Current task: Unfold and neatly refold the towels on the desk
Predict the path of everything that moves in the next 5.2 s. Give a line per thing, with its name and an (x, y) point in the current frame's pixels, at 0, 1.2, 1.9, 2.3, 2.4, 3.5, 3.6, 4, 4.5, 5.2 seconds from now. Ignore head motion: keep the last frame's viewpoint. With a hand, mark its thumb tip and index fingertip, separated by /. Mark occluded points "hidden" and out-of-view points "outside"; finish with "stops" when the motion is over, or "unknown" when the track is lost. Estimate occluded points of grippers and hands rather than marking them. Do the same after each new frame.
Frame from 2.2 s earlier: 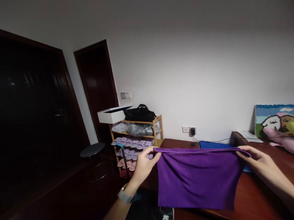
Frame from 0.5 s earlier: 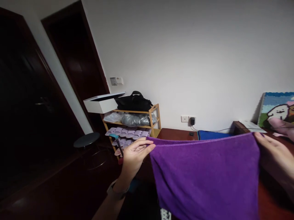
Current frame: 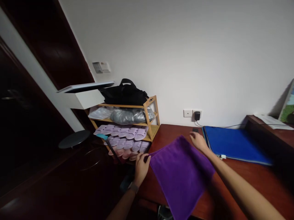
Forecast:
left hand: (152, 154)/(151, 154) (169, 174)/(169, 161) (186, 155)/(184, 147) (177, 150)/(174, 143) (176, 149)/(172, 143) (170, 148)/(166, 142) (170, 147)/(166, 142) (184, 152)/(181, 145) (168, 148)/(164, 142) (172, 164)/(168, 155)
right hand: (191, 136)/(190, 135) (195, 156)/(196, 149) (194, 153)/(196, 146) (194, 153)/(199, 146) (194, 153)/(199, 146) (194, 153)/(200, 147) (194, 153)/(200, 147) (195, 153)/(201, 147) (194, 152)/(200, 146) (196, 160)/(200, 153)

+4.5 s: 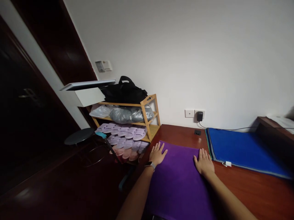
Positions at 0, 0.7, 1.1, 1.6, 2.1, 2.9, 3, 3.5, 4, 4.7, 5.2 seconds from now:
left hand: (167, 150)/(163, 144) (169, 168)/(166, 158) (160, 167)/(158, 157) (176, 183)/(174, 169) (159, 182)/(155, 169) (189, 193)/(189, 177) (186, 193)/(185, 178) (157, 184)/(154, 170) (156, 186)/(154, 172) (187, 158)/(185, 149) (172, 153)/(169, 146)
right hand: (195, 157)/(201, 150) (196, 165)/(202, 157) (198, 175)/(203, 165) (198, 186)/(204, 175) (200, 205)/(208, 190) (199, 209)/(205, 191) (199, 209)/(205, 191) (199, 206)/(205, 190) (196, 156)/(200, 149) (197, 157)/(203, 150) (194, 155)/(198, 148)

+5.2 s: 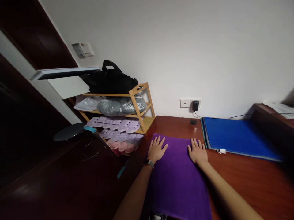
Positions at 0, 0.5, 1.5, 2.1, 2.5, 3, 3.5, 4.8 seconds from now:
left hand: (167, 145)/(164, 138) (177, 144)/(175, 137) (188, 149)/(188, 142) (164, 145)/(161, 139) (164, 144)/(161, 137) (172, 157)/(171, 148) unknown
right hand: (189, 146)/(193, 138) (190, 145)/(196, 139) (191, 147)/(196, 140) (191, 147)/(196, 140) (192, 154)/(197, 146) (192, 153)/(197, 146) (194, 165)/(198, 155) (198, 193)/(201, 176)

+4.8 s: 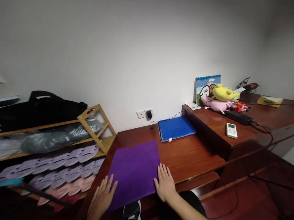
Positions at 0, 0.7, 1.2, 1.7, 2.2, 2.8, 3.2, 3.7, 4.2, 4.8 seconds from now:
left hand: (112, 189)/(114, 179) (139, 183)/(137, 171) (122, 191)/(120, 179) (135, 164)/(135, 156) (128, 160)/(125, 155) (120, 163)/(116, 159) (134, 155)/(132, 150) (130, 155)/(127, 152) (124, 157)/(119, 154) (142, 163)/(140, 155)
right hand: (155, 175)/(158, 164) (154, 182)/(157, 170) (152, 162)/(154, 153) (152, 151)/(155, 144) stops

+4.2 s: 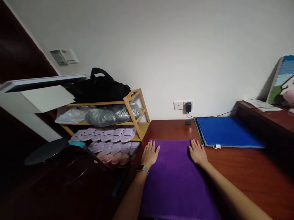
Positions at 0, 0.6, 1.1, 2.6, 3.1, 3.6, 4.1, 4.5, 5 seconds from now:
purple towel: (175, 175) (175, 175) (175, 175) (175, 175) (175, 175) (175, 175) (169, 178) (162, 194) outside
stack of towels with blue top: (226, 132) (226, 132) (226, 132) (227, 132) (246, 159) (275, 197) outside stops
left hand: (158, 147)/(153, 141) (181, 161)/(177, 151) (159, 162)/(154, 153) (153, 190)/(153, 174) (153, 188)/(152, 173) outside/(151, 194) (131, 215)/(141, 204) outside/(118, 218) unknown
right hand: (190, 146)/(192, 140) (190, 148)/(192, 141) (191, 153)/(193, 145) (229, 137)/(231, 138) (246, 171)/(248, 172) (272, 217)/outside outside/(199, 212) (225, 217)/(206, 205) unknown

